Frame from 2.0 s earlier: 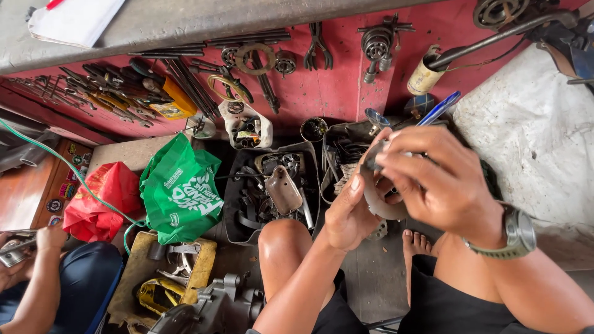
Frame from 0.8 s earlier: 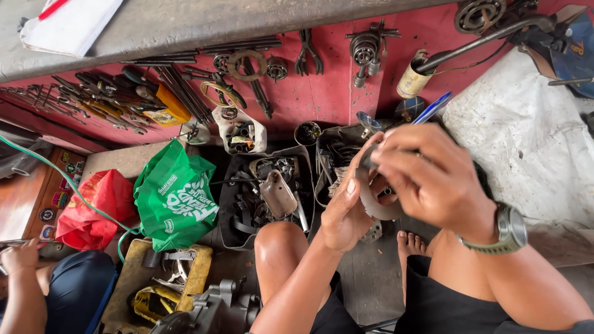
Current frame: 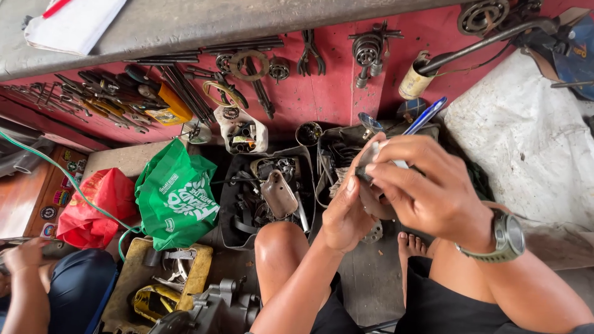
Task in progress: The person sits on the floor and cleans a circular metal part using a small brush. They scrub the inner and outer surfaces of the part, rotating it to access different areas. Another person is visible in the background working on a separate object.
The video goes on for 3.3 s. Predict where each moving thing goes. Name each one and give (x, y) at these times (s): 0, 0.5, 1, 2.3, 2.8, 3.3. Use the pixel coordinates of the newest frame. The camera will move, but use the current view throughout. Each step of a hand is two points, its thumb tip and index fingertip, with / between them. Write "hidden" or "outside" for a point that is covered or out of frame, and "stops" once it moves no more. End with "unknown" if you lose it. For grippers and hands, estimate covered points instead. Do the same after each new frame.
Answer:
toothed metal ring plate: (380, 182) (382, 184) (379, 182) (361, 167) (360, 168) (358, 163)
small blue-handled brush: (405, 134) (412, 129) (417, 126) hidden hidden hidden
left hand: (357, 180)/(381, 139) (356, 179)/(381, 138) (353, 179)/(380, 138) (332, 170)/(358, 125) (332, 169)/(359, 125) (330, 162)/(355, 123)
right hand: (383, 173)/(375, 167) (384, 164)/(379, 157) (385, 160)/(379, 157) unknown

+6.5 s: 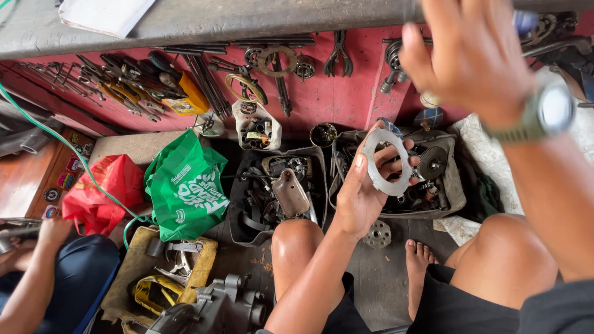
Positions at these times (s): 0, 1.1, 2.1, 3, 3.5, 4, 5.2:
toothed metal ring plate: (387, 162) (399, 172) (404, 173) (406, 175) stops
small blue-handled brush: (473, 16) (439, 127) (441, 128) (441, 151) (437, 167) (444, 162) (443, 166)
left hand: (361, 158)/(383, 124) (378, 163)/(404, 150) (383, 169)/(396, 135) (390, 174)/(397, 139) (391, 171)/(405, 136) (398, 175)/(399, 137) (402, 181)/(409, 138)
right hand: (411, 30)/outside (421, 142)/(393, 129) (425, 137)/(404, 119) (424, 148)/(409, 128) (418, 162)/(401, 145) (422, 153)/(406, 136) (420, 171)/(406, 155)

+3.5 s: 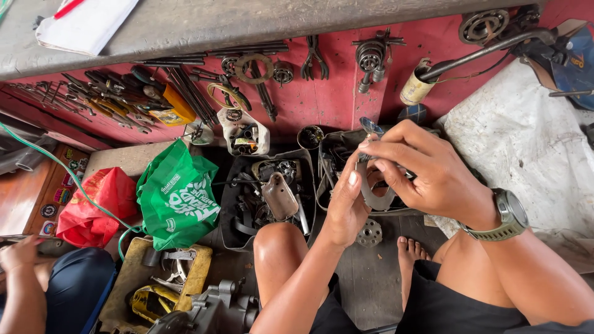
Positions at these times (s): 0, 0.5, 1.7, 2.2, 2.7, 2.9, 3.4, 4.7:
small blue-handled brush: (399, 167) (406, 162) (406, 166) (407, 163) (405, 169) (408, 160) (404, 168) (409, 157)
left hand: (358, 173)/(376, 137) (366, 176)/(370, 139) (368, 182)/(379, 140) (368, 182)/(377, 140) (368, 181)/(377, 141) (368, 182)/(378, 139) (364, 182)/(372, 139) (352, 204)/(357, 135)
right hand: (382, 163)/(364, 147) (385, 154)/(368, 138) (385, 172)/(369, 156) (387, 165)/(373, 152) (385, 172)/(378, 159) (390, 162)/(382, 148) (388, 170)/(374, 158) (387, 159)/(385, 149)

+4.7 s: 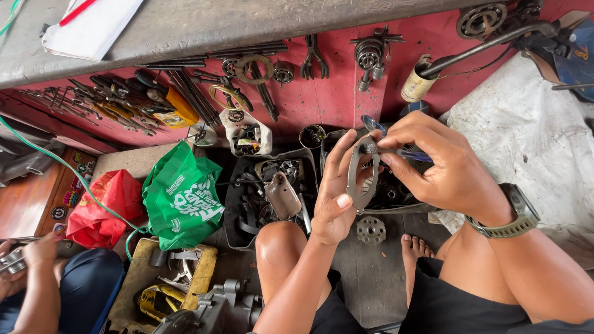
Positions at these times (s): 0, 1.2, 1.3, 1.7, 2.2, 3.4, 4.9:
small blue-handled brush: (406, 153) (417, 148) (417, 146) (419, 139) (418, 146) (420, 150) (423, 149)
left hand: (349, 200)/(355, 132) (360, 203)/(363, 136) (362, 205)/(363, 137) (366, 207)/(367, 138) stops
right hand: (385, 155)/(382, 145) (396, 147)/(387, 133) (398, 143)/(389, 129) (402, 138)/(389, 129) (397, 149)/(387, 138) (400, 143)/(391, 130) (399, 150)/(394, 138)

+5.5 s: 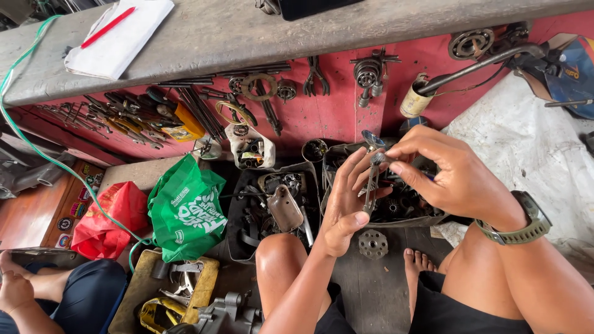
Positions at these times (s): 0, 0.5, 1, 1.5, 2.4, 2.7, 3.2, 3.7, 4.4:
small blue-handled brush: (416, 165) (416, 161) (418, 164) (416, 161) (416, 161) (417, 162) (416, 168) (413, 177) (409, 182)
left hand: (366, 215)/(364, 151) (364, 215)/(363, 151) (365, 214)/(363, 151) (367, 214)/(365, 150) (365, 212)/(366, 152) (366, 212)/(367, 152) (363, 206)/(366, 151) (363, 199)/(367, 151) (356, 197)/(369, 156)
right hand: (394, 167)/(387, 157) (398, 162)/(390, 153) (397, 160)/(392, 148) (396, 164)/(391, 153) (397, 163)/(392, 153) (397, 165)/(392, 153) (393, 169)/(388, 158) (390, 177)/(382, 166) (385, 183)/(376, 169)

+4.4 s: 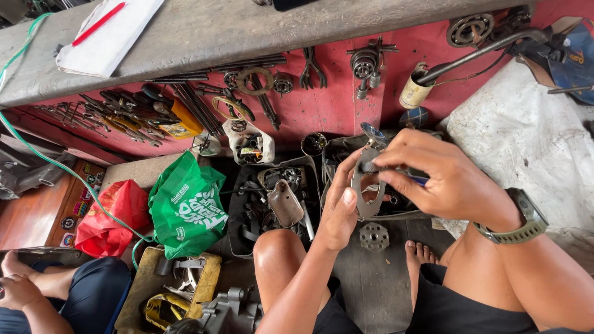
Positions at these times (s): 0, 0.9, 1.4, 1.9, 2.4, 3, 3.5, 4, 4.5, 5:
small blue-handled brush: (407, 175) (406, 166) (397, 181) (400, 173) (407, 165) (394, 192) (399, 179) (402, 174) (398, 183) (389, 191)
left hand: (353, 192)/(367, 150) (352, 192)/(367, 152) (349, 187)/(372, 154) (346, 187)/(370, 153) (348, 189)/(369, 156) (342, 183)/(371, 155) (347, 186)/(374, 157) (345, 185)/(371, 159) (346, 183)/(376, 158) (340, 179)/(378, 167)
right hand: (382, 177)/(373, 163) (383, 165)/(377, 155) (377, 183)/(367, 172) (379, 174)/(372, 165) (386, 160)/(381, 153) (370, 190)/(364, 181) (374, 175)/(372, 168) (380, 166)/(376, 161) (373, 178)/(372, 172) (364, 191)/(359, 183)

